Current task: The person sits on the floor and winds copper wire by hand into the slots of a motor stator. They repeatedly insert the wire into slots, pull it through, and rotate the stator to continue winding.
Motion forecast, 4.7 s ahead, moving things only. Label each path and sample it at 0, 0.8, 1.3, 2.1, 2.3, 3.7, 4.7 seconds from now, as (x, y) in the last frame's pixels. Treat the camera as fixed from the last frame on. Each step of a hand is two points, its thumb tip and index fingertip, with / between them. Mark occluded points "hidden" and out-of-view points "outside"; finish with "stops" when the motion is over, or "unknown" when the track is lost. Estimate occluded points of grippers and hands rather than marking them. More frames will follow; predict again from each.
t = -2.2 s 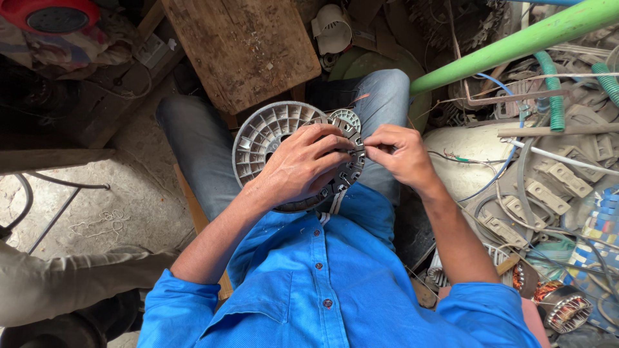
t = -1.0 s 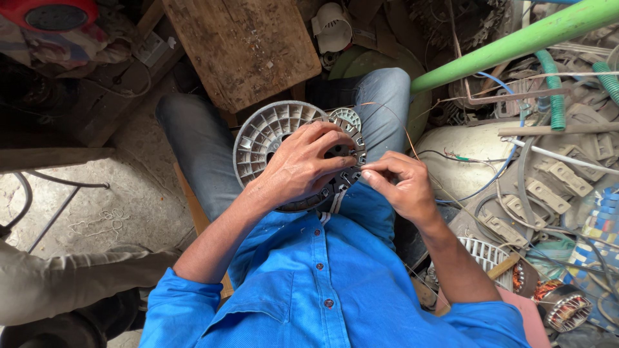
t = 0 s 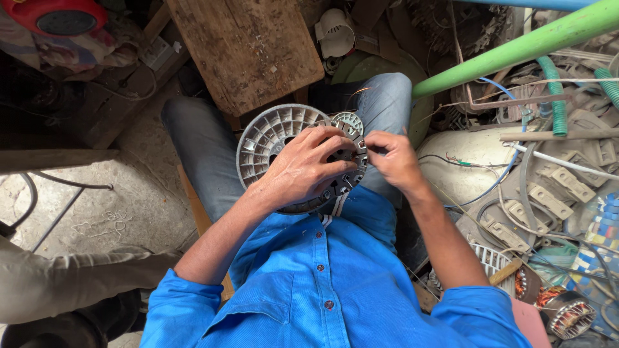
thin copper winding wire: (366, 144) (352, 161) (366, 174) (368, 156) (365, 144) (368, 154) (373, 168)
left hand: (331, 180)/(354, 166) (343, 171)/(356, 152) (336, 178)/(357, 165) (330, 180)/(354, 167) (331, 180)/(354, 168) (349, 170)/(355, 156) (346, 172)/(350, 162)
right hand: (357, 150)/(353, 147) (354, 166)/(355, 162) (373, 188)/(370, 175) (349, 160)/(340, 149) (362, 150)/(359, 145) (369, 159)/(375, 157) (374, 183)/(375, 167)

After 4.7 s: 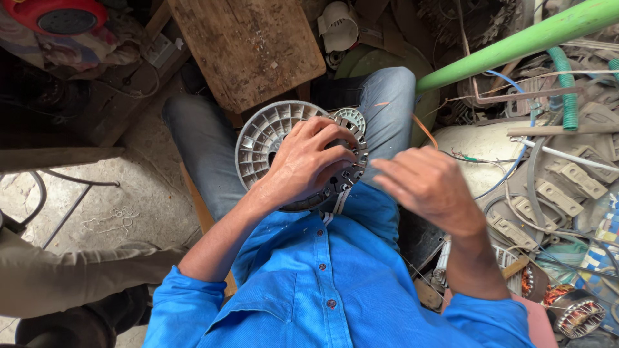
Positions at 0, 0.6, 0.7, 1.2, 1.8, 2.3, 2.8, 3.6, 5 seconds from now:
round slotted metal motor stator: (331, 157) (331, 158) (329, 158) (325, 162) (326, 156) (321, 155) (329, 158) (320, 170) (325, 161)
thin copper winding wire: (375, 164) (352, 161) (353, 160) (355, 162) (354, 155) (350, 153) (364, 146) (354, 145) (357, 138)
large grey ribbed plastic spool: (291, 155) (291, 155) (291, 155) (291, 155) (291, 155) (291, 155) (291, 155) (292, 180) (291, 179)
left hand: (347, 169)/(351, 159) (347, 169)/(355, 155) (348, 168)/(353, 155) (327, 207)/(336, 133) (315, 203)/(318, 129) (331, 201)/(324, 132) (341, 215)/(349, 133) (261, 157)/(260, 146) (303, 204)/(333, 130)
right hand: (377, 180)/(377, 164) (354, 173)/(359, 157) (354, 168)/(357, 157) (359, 164)/(358, 161) (356, 157)/(355, 154) (353, 155)/(353, 154) (368, 148)/(365, 146) (357, 147)/(356, 146) (361, 142)/(360, 141)

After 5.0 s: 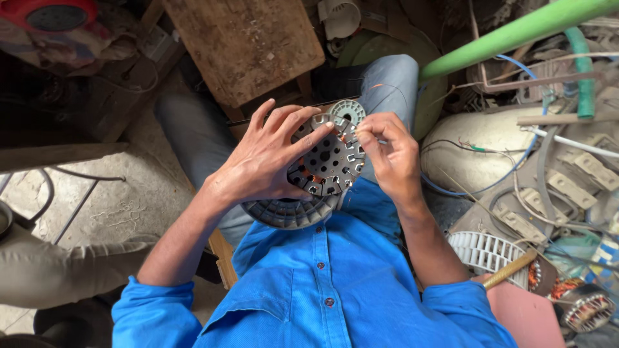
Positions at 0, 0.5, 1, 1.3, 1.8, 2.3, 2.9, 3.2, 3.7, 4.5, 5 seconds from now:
thin copper winding wire: (357, 131) (362, 147) (367, 147) (363, 139) (351, 120) (360, 123) (360, 114) (355, 115) (360, 120) (360, 127) (351, 150)
left hand: (303, 199)/(331, 124) (349, 158)/(348, 146) (343, 157)/(351, 146) (345, 160)/(353, 146) (344, 162)/(350, 149) (347, 160)/(351, 148) (349, 159)/(352, 144) (347, 159)/(350, 145) (346, 158)/(351, 144) (347, 156)/(347, 141) (346, 160)/(350, 137)
right hand: (360, 135)/(360, 134) (364, 149)/(364, 144) (372, 151)/(372, 142) (368, 141)/(367, 137) (347, 131)/(345, 127) (363, 125)/(364, 123) (362, 115)/(364, 113) (358, 116)/(356, 112) (365, 121)/(360, 118) (362, 127)/(362, 123) (354, 153)/(354, 146)

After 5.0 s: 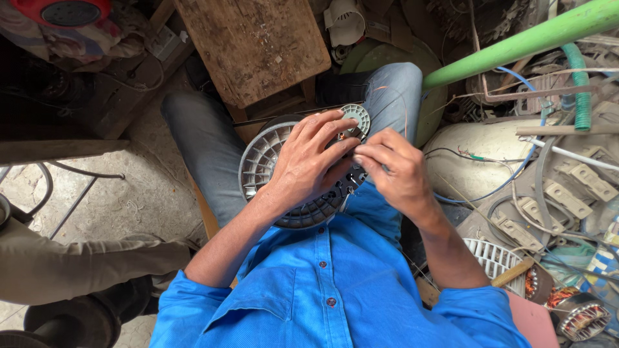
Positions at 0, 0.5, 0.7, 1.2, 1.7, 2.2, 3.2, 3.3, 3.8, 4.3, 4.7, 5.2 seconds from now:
thin copper winding wire: (355, 154) (380, 147) (373, 145) (366, 131) (366, 118) (356, 148) (370, 142) (364, 129) (368, 118) (360, 144) (368, 156) (376, 147)
left hand: (350, 163)/(355, 140) (348, 166)/(359, 152) (342, 173)/(360, 155) (344, 172)/(357, 156) (346, 171)/(358, 156) (347, 159)/(353, 142) (344, 172)/(354, 157) (344, 171)/(356, 156) (347, 169)/(358, 154) (347, 158)/(354, 141) (349, 166)/(360, 149) (347, 168)/(361, 149)
right hand: (357, 157)/(359, 150) (383, 149)/(385, 141) (375, 147)/(378, 140) (364, 151)/(356, 139) (369, 121)/(370, 120) (362, 151)/(362, 145) (366, 148)/(362, 141) (355, 152)/(344, 140) (369, 120)/(369, 115) (364, 149)/(365, 143) (374, 161)/(374, 153) (379, 151)/(379, 144)

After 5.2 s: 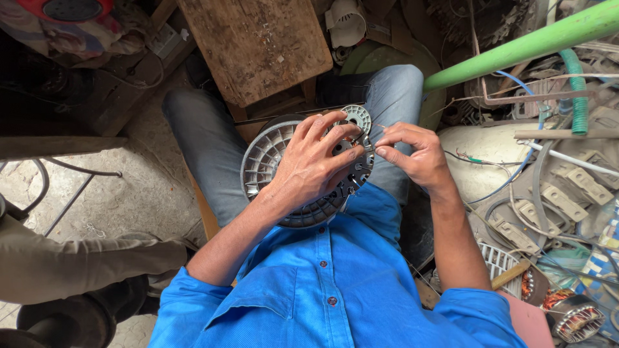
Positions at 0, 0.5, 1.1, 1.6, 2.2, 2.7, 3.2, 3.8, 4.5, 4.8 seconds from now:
thin copper winding wire: (376, 148) (360, 128) (364, 123) (360, 143) (376, 151) (370, 128) (422, 126) (413, 160) (368, 161) (363, 162)
left hand: (348, 168)/(362, 149) (347, 171)/(359, 155) (347, 166)/(356, 149) (346, 159)/(355, 137) (348, 169)/(361, 156) (347, 169)/(359, 155) (351, 167)/(358, 154) (353, 164)/(357, 154) (336, 153)/(354, 132) (346, 162)/(357, 150)
right hand: (379, 152)/(380, 145) (348, 153)/(344, 146) (369, 128)/(369, 121) (365, 146)/(364, 140) (376, 156)/(378, 146) (372, 128)/(368, 121) (438, 117)/(438, 111) (423, 194)/(420, 130) (371, 163)/(374, 159) (366, 164)/(370, 160)

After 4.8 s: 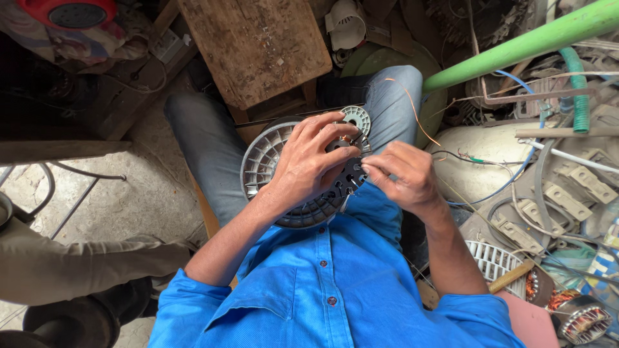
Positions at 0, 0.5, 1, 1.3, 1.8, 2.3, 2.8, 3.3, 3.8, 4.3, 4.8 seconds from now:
thin copper winding wire: (363, 162) (376, 147) (372, 150) (360, 126) (367, 130) (365, 123) (366, 122) (364, 124) (355, 148) (367, 163) (393, 163)
left hand: (346, 162)/(357, 150) (346, 170)/(360, 155) (347, 171)/(357, 156) (346, 170)/(359, 153) (342, 163)/(353, 147) (342, 162)/(353, 147) (342, 161)/(353, 144) (344, 159)/(353, 145) (349, 160)/(359, 136) (349, 167)/(358, 152) (347, 171)/(359, 157)
right hand: (365, 165)/(370, 160) (376, 150)/(379, 147) (356, 162)/(349, 153) (358, 134)/(350, 130) (371, 133)/(367, 131) (367, 126)/(364, 127) (372, 125)/(367, 122) (370, 126)/(367, 123) (360, 147)/(361, 139) (369, 170)/(369, 158) (396, 164)/(395, 158)

